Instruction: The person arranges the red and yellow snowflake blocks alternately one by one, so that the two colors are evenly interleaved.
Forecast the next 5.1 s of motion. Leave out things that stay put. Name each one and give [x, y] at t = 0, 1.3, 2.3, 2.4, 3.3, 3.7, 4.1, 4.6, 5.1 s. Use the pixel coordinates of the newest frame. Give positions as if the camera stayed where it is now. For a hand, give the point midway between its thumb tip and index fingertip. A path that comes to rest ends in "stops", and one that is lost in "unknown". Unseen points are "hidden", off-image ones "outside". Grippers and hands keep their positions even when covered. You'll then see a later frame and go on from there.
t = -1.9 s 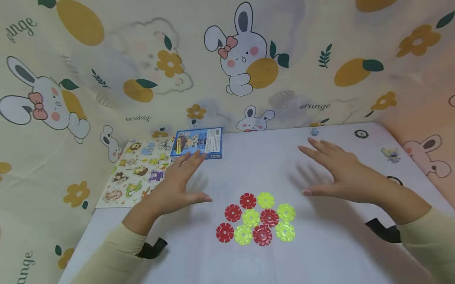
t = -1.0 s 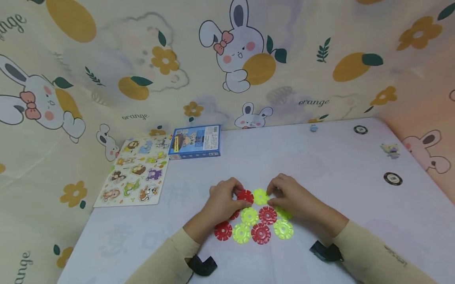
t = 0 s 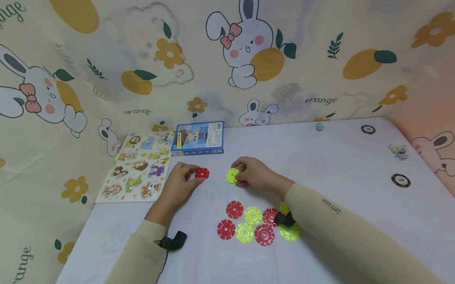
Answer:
yellow snowflake block: [232, 176] [219, 170] stops
red snowflake block: [270, 217] [270, 217] [270, 217] [270, 217] [262, 178] [251, 169] [245, 167] [233, 166] [233, 166]
right hand: [237, 173] [226, 187] [272, 191] [273, 199] [265, 172] [257, 169] [250, 182] [238, 183] [235, 179]

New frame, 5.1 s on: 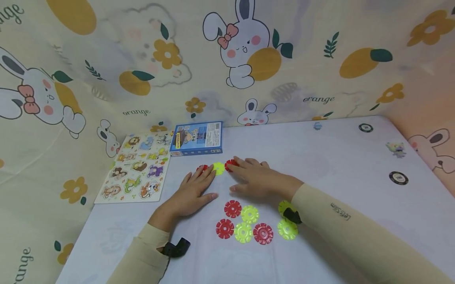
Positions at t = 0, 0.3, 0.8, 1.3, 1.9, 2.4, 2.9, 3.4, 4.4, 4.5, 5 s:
yellow snowflake block: [286, 208] [286, 208] [286, 208] [288, 209] [301, 205] [296, 205] [267, 171] [253, 163] [246, 163] stops
right hand: [233, 178] [251, 171] [295, 194] [291, 210] [298, 204] [298, 201] [271, 167] [260, 164] [250, 176] stops

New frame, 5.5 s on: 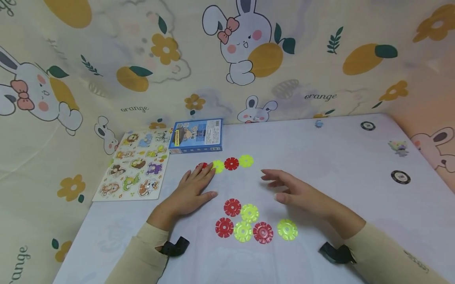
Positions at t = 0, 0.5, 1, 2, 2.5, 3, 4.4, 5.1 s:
red snowflake block: [263, 232] [263, 232] [266, 220] [271, 162] [264, 159] stops
yellow snowflake block: [287, 230] [287, 230] [287, 230] [287, 230] [287, 230] [287, 230] [287, 230] [285, 168]
right hand: [271, 185] [268, 231] [270, 216] [277, 168] [267, 173] [262, 174] [292, 229] [291, 164]

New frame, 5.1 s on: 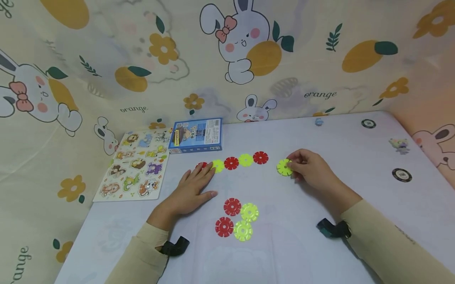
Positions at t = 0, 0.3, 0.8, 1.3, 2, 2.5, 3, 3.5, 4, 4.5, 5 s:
yellow snowflake block: [285, 167] [281, 156] [276, 155] stops
red snowflake block: [232, 207] [232, 207] [232, 207] [232, 207] [232, 207] [232, 208] [259, 182] [294, 155] [291, 154] stops
right hand: [290, 163] [289, 154] [280, 167] unknown

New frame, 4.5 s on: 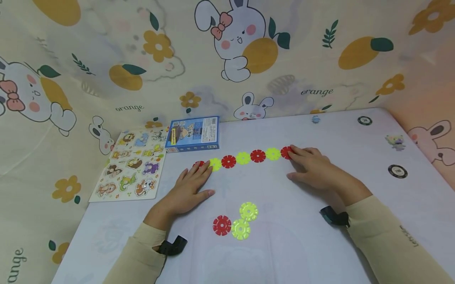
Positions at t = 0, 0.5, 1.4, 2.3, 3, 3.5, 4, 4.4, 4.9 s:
yellow snowflake block: [249, 211] [249, 211] [248, 211] [308, 156] [304, 151] stops
right hand: [292, 164] [289, 162] [249, 209] [311, 149] [306, 162] [304, 164] [296, 155] [248, 186] [225, 230]

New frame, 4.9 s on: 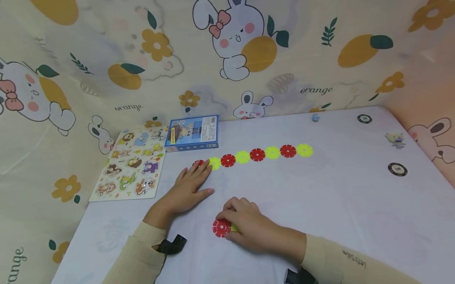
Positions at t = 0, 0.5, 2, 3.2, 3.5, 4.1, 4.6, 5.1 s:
red snowflake block: [222, 227] [239, 206] [321, 149] stops
yellow snowflake block: [235, 228] [235, 228] [235, 228] [247, 230] [255, 227] [258, 234] [304, 151] hidden
right hand: [224, 229] [241, 202] [321, 161] [243, 234] [251, 230] [261, 231] [308, 149] unknown

